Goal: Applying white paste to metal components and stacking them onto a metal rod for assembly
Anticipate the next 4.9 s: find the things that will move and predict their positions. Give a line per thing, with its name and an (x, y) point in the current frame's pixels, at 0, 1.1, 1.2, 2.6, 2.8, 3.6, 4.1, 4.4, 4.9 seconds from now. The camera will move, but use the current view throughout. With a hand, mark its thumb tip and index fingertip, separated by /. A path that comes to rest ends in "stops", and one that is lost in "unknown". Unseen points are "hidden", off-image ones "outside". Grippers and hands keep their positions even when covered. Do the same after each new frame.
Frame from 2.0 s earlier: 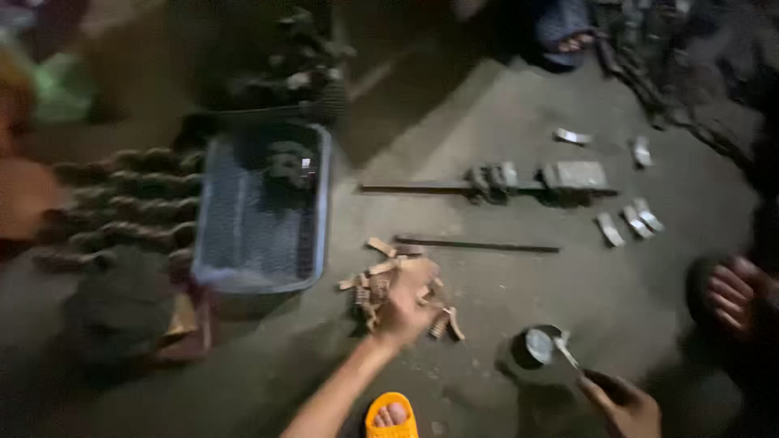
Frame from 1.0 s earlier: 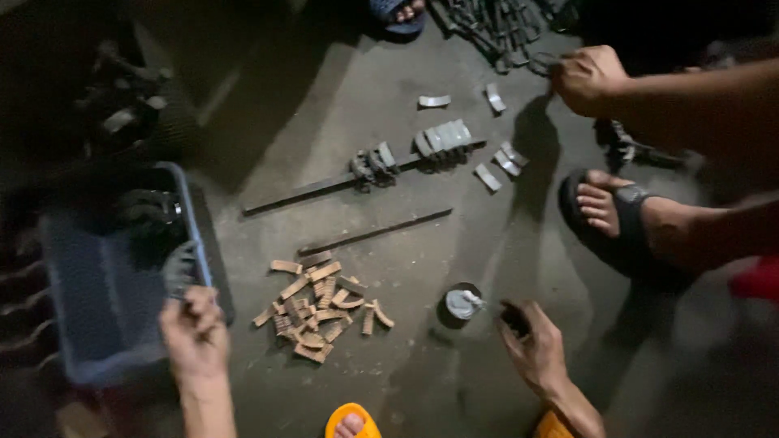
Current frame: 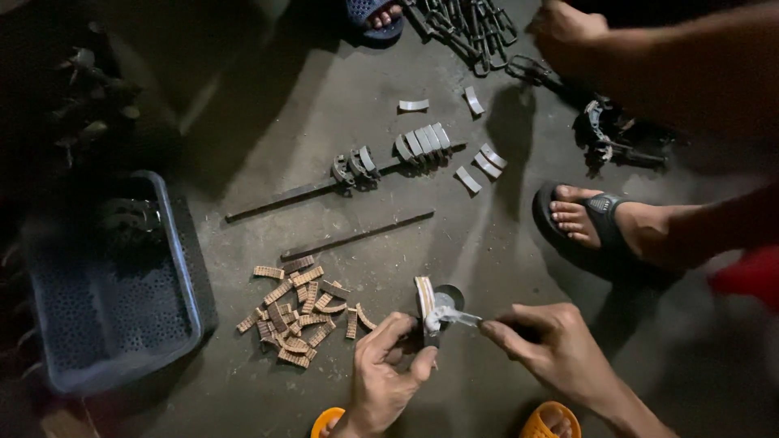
dark-handled metal spatula: (475, 321) (478, 325) (480, 325) (469, 346) (483, 338) (460, 329) (470, 294) (459, 309) (472, 322)
curved metal brake shoe: (427, 309) (447, 331) (450, 339) (374, 155) (388, 155) stops
curved metal brake shoe: hidden hidden hidden hidden hidden (114, 241) (408, 280) (433, 292) (430, 293)
left hand: (436, 350)/(434, 333) (439, 373)/(437, 345) (436, 380)/(438, 354) (374, 178)/(375, 187) (342, 219)/(344, 226) (123, 258)/(128, 250) (421, 319)/(418, 302) (441, 336)/(441, 316) (439, 336)/(441, 320)
right hand: (486, 335)/(485, 339) (489, 336)/(497, 348) (493, 338)/(492, 343) (474, 356)/(472, 360) (465, 352)/(464, 353) (468, 344)/(466, 337) (484, 305)/(478, 312) (466, 320)/(470, 333) (485, 334)/(488, 333)

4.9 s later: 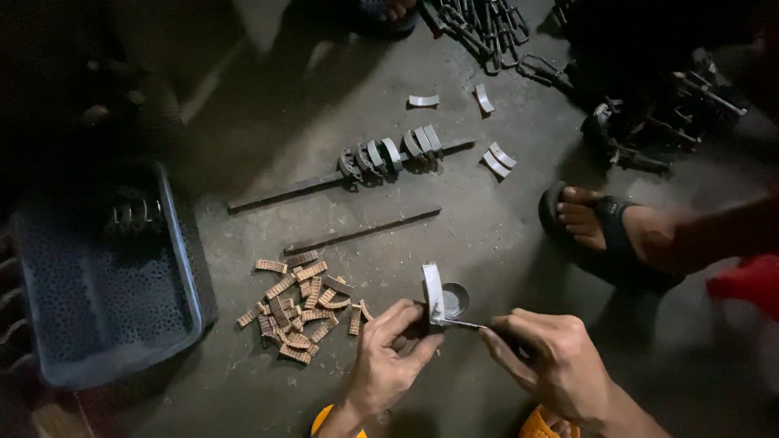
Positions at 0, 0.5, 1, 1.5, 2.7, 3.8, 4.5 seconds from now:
dark-handled metal spatula: (475, 326) (480, 315) (490, 311) (497, 296) (479, 311) (490, 278) (471, 319)
curved metal brake shoe: (433, 296) (444, 310) (454, 328) (399, 241) (400, 148) stops
curved metal brake shoe: hidden hidden hidden hidden hidden (352, 264) (443, 295)
left hand: (441, 339)/(444, 323) (440, 352)/(446, 331) (432, 362)/(445, 341) (400, 271)/(397, 256) (240, 240)/(242, 252) (365, 303)/(368, 289) (457, 346)/(454, 326)
right hand: (487, 339)/(491, 337) (490, 326)/(488, 328) (496, 318)/(497, 331) (506, 310)/(497, 312) (488, 325)/(487, 323) (497, 294)/(493, 282) (479, 331)/(474, 333)

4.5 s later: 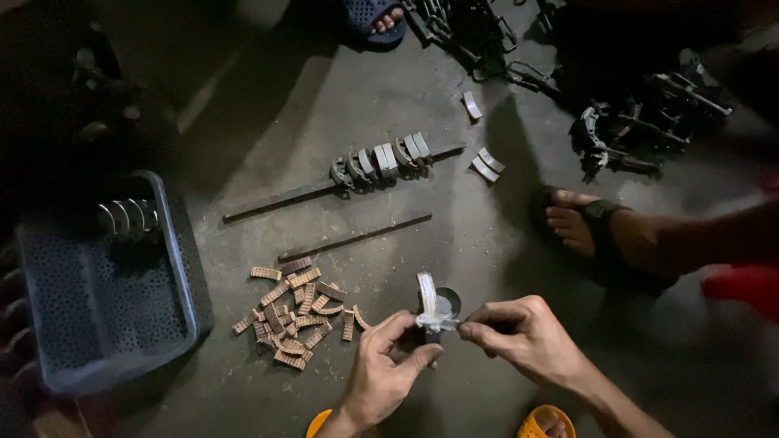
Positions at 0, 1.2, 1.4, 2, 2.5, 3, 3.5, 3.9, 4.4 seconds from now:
dark-handled metal spatula: (458, 325) (473, 318) (478, 316) (470, 335) (475, 317) (408, 194) (376, 172) (367, 181) (373, 176)
curved metal brake shoe: (428, 302) (440, 320) (445, 330) (432, 306) (329, 215) (324, 177) stops
left hand: (442, 352)/(439, 332) (431, 361)/(433, 341) (433, 365)/(437, 348) (436, 357)/(438, 338) (339, 241)/(343, 232) (334, 196)/(322, 192) (334, 198)/(325, 193) stops
right hand: (465, 337)/(461, 339) (481, 329)/(481, 338) (484, 327)/(489, 336) (488, 333)/(480, 311) (487, 342)/(483, 323) (400, 211)/(410, 213) (379, 182)/(386, 181) (373, 193)/(378, 184) (373, 190)/(383, 185)

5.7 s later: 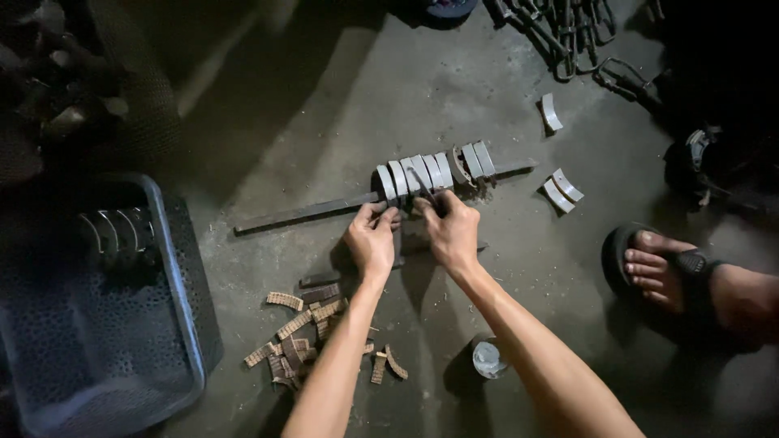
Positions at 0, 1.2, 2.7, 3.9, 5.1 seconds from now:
dark-handled metal spatula: (428, 192) (536, 376) (477, 383) (510, 374) (494, 387)
small round tin of white paste: (489, 356) (470, 348) (460, 356) (470, 368) (470, 368)
small curved ribbed brake lining: (285, 299) (285, 299) (285, 299) (296, 309) (468, 383)
left hand: (393, 210)/(389, 205) (482, 369)/(458, 314) (462, 369)/(439, 349) (293, 326)/(282, 313) (464, 409)/(448, 412)
right hand: (416, 202)/(428, 210) (542, 398)/(539, 387) (482, 394)/(477, 398) (513, 392)/(513, 376) (504, 407)/(499, 398)

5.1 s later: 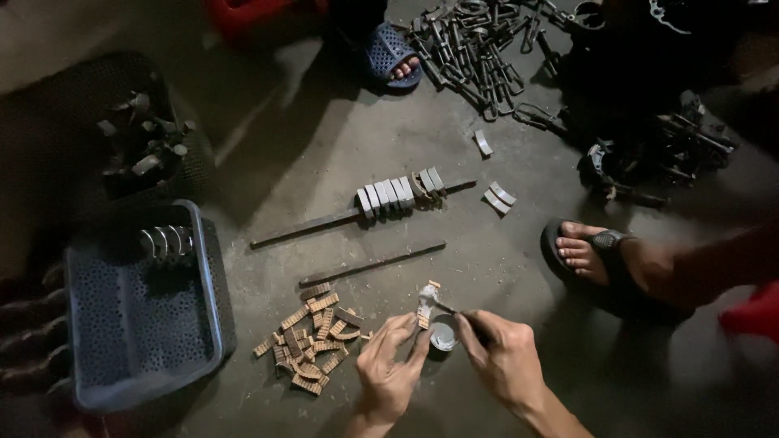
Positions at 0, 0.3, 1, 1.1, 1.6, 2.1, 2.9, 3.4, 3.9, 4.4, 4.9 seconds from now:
dark-handled metal spatula: (450, 311) (481, 287) (448, 292) (459, 285) (462, 289) (458, 305) (489, 304) (469, 380) (470, 356) (457, 362) (434, 333)
small curved ribbed brake lining: (427, 303) (428, 306) (441, 334) (444, 323) (431, 315) (414, 302) (409, 307) (379, 147) (388, 154) stops
small curved ribbed brake lining: (293, 319) (293, 319) (293, 319) (293, 319) (293, 319) (293, 319) (293, 319) (293, 319) (293, 319) (293, 319) (393, 315)
left hand: (431, 334)/(418, 336) (424, 331)/(414, 319) (431, 331)/(430, 313) (440, 346)/(427, 317) (429, 338)/(419, 326) (416, 328)/(403, 320) (401, 326)/(394, 314) (369, 156)/(367, 146) (307, 256)/(304, 249) (285, 344)/(279, 330) (392, 344)/(380, 332)
right hand: (459, 325)/(456, 320) (488, 306)/(486, 298) (452, 319)/(446, 309) (458, 309)/(455, 303) (464, 309)/(456, 305) (462, 321)/(462, 326) (497, 320)/(496, 312) (479, 390)/(479, 386) (479, 368)/(482, 357) (461, 374)/(462, 367) (441, 347)/(432, 353)

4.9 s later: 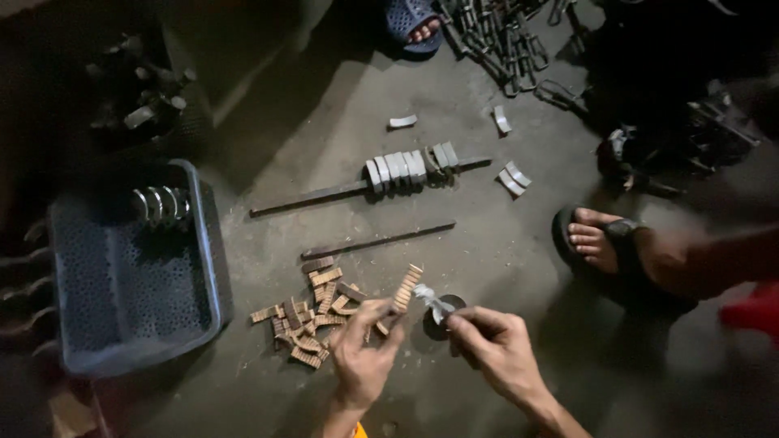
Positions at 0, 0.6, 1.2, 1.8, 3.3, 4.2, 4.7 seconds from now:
dark-handled metal spatula: (447, 309) (448, 310) (486, 282) (472, 287) (515, 298) (515, 315) (549, 360)
small curved ribbed brake lining: (408, 288) (425, 293) (433, 319) (456, 322) (435, 273) (504, 203) hidden
left hand: (404, 317)/(392, 305) (427, 323)/(415, 323) (415, 317)/(419, 301) (449, 346)/(442, 326) (430, 298)/(422, 286) (428, 268)/(430, 254) (526, 185)/(530, 178)
right hand: (454, 323)/(444, 329) (460, 324)/(457, 316) (486, 304)/(480, 298) (471, 306)/(466, 300) (524, 321)/(520, 311) (522, 330)/(518, 325) (578, 219)/(566, 237)

